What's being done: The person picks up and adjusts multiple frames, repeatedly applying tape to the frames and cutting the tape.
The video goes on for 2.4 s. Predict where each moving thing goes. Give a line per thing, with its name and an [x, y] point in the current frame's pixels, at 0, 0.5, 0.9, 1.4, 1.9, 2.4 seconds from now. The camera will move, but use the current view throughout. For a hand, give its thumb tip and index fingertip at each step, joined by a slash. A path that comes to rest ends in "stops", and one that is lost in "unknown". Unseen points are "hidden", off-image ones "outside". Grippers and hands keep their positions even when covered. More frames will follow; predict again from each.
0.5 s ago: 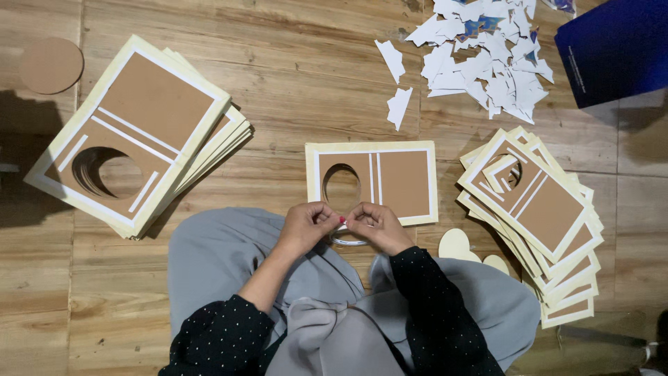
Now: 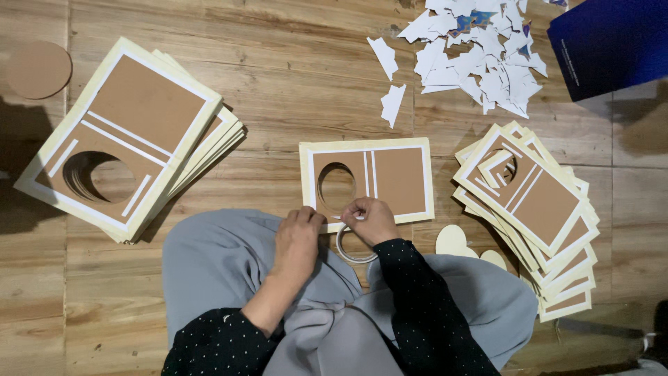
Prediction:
roll of white double-sided tape: [356, 244] [354, 244] [355, 245] [373, 240] stops
left hand: [316, 230]/[323, 223] [317, 235]/[326, 221] [320, 229]/[326, 217] [322, 229]/[325, 219] [322, 231]/[326, 218] [343, 238]/[348, 213]
right hand: [343, 219]/[344, 216] [343, 216]/[343, 214] [343, 216]/[345, 213] [357, 216]/[359, 212] stops

